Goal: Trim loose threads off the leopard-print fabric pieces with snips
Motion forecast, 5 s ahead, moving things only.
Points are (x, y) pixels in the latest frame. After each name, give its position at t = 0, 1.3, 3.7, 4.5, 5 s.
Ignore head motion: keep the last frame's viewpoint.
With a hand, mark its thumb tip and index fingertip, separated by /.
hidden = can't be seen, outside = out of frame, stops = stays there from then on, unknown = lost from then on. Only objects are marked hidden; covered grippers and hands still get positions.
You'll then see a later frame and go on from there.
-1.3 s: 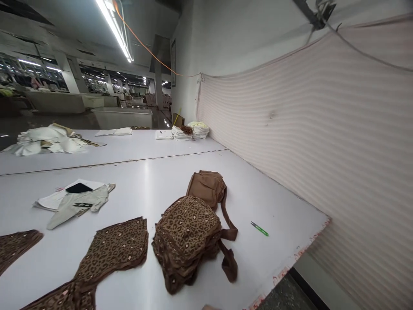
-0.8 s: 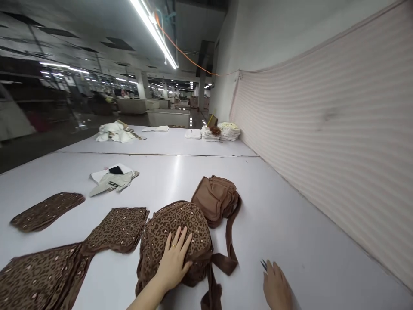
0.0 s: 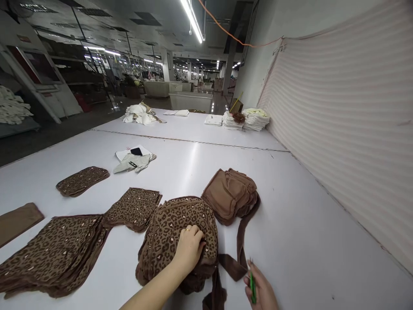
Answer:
green thread snips: (252, 284) (211, 258) hidden (64, 231) (44, 277)
leopard-print fabric piece: (181, 234) (180, 235) (186, 240) (57, 227) (51, 249)
left hand: (202, 239)/(204, 239) (198, 243)/(201, 245) (161, 267)/(153, 262) outside/(7, 222) outside/(4, 253)
right hand: (249, 263)/(248, 263) (210, 252)/(208, 248) unknown

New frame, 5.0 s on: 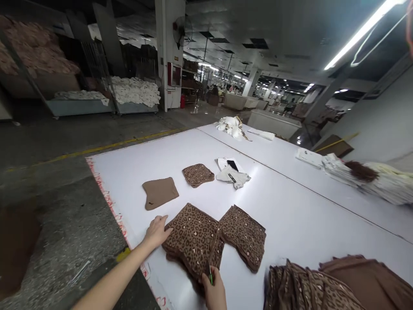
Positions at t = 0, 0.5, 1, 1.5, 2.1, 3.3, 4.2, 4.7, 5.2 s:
green thread snips: (211, 276) outside outside outside outside outside outside outside hidden
leopard-print fabric piece: (332, 294) (332, 294) (332, 294) outside outside outside outside outside outside
left hand: (173, 229)/(171, 218) (182, 250)/(186, 235) unknown
right hand: (205, 271)/(208, 267) (250, 303)/(248, 304) unknown

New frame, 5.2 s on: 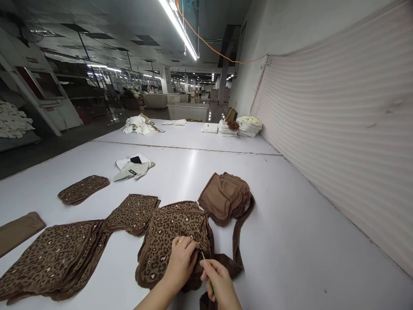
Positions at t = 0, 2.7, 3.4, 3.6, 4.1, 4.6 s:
green thread snips: hidden (209, 257) (78, 240) (82, 264) (133, 263) (220, 253)
leopard-print fabric piece: (174, 239) (169, 251) (44, 241) (51, 255) (62, 246) (62, 246)
leopard-print fabric piece: hidden hidden (89, 229) (89, 229) (89, 229) (133, 238)
left hand: (194, 249)/(199, 250) (129, 261)/(131, 268) outside outside (65, 271)/(66, 254) (141, 259)/(148, 253)

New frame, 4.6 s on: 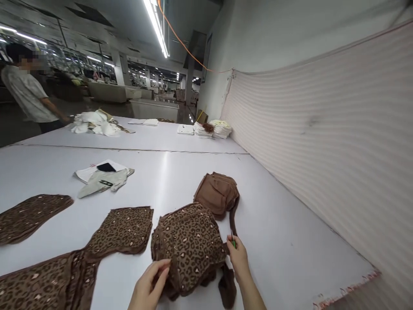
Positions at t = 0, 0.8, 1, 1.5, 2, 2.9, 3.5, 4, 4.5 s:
green thread snips: (234, 241) (225, 241) (227, 242) (228, 238) (231, 242) (230, 266) (230, 266) (230, 251) (231, 237)
leopard-print fabric piece: (190, 243) (209, 238) (207, 239) (206, 236) (204, 236) (199, 238) stops
left hand: (167, 270)/(169, 264) (214, 252)/(216, 243) (211, 246)/(215, 244) (217, 241)/(220, 243) (216, 242)/(219, 243) (216, 246)/(217, 250) (218, 246)/(219, 251) (214, 243)/(214, 245) (203, 244)/(200, 241)
right hand: (225, 239)/(226, 236) (223, 244)/(218, 239) (222, 241)/(221, 243) (224, 236)/(221, 239) (228, 243)/(222, 235) (221, 247)/(219, 259) (219, 248)/(223, 263) unknown

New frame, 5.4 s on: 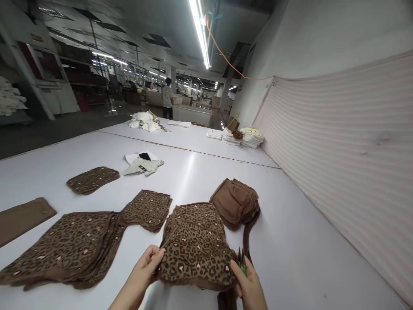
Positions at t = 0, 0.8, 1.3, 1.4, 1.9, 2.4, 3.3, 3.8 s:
green thread snips: (243, 265) (90, 249) (144, 260) (155, 262) (236, 257) (224, 238) (231, 240) (226, 256)
leopard-print fabric piece: (196, 245) (66, 242) (79, 232) stops
leopard-print fabric piece: hidden (175, 228) (175, 228) (175, 228) (193, 228) (197, 231) (199, 228) (201, 228)
left hand: (162, 249)/(158, 261) (16, 242)/(3, 253) (44, 261)/(52, 252) (74, 273)/(83, 264) (184, 251)/(188, 254) (210, 237)/(211, 230) (213, 231)/(216, 233) (214, 235)/(217, 235)
right hand: (231, 259)/(229, 255) (75, 249)/(87, 244) unknown

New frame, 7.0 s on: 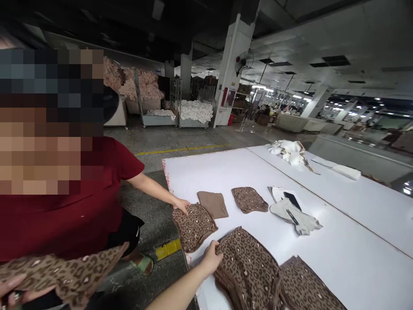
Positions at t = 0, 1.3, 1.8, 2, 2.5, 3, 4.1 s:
leopard-print fabric piece: (248, 269) (241, 258) (241, 258) (241, 258) (245, 269) stops

